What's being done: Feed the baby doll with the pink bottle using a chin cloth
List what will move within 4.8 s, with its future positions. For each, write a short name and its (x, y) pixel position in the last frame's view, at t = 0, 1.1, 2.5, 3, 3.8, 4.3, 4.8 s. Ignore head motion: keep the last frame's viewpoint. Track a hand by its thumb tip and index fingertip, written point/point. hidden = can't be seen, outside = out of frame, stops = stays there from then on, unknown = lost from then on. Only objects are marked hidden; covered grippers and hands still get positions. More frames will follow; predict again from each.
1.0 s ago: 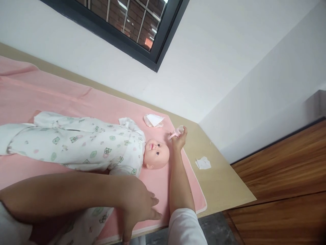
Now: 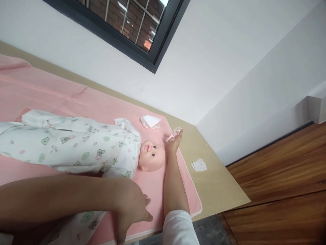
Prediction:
right hand: (170, 137)/(182, 129) (176, 138)/(183, 132) (156, 139)/(154, 135) stops

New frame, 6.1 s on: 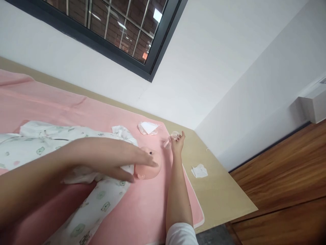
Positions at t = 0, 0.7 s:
pink baby bottle with handles: (171, 140) (146, 127)
clear bottle cap: (176, 135) (164, 122)
left hand: (132, 174)/(155, 164) (146, 137)/(154, 111)
right hand: (173, 136)/(183, 130) (157, 132)/(165, 112)

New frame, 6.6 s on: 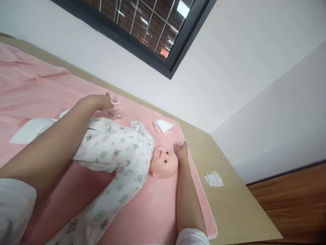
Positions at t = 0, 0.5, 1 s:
right hand: (177, 143)/(184, 140) (176, 141)/(176, 135) (164, 145)/(160, 139)

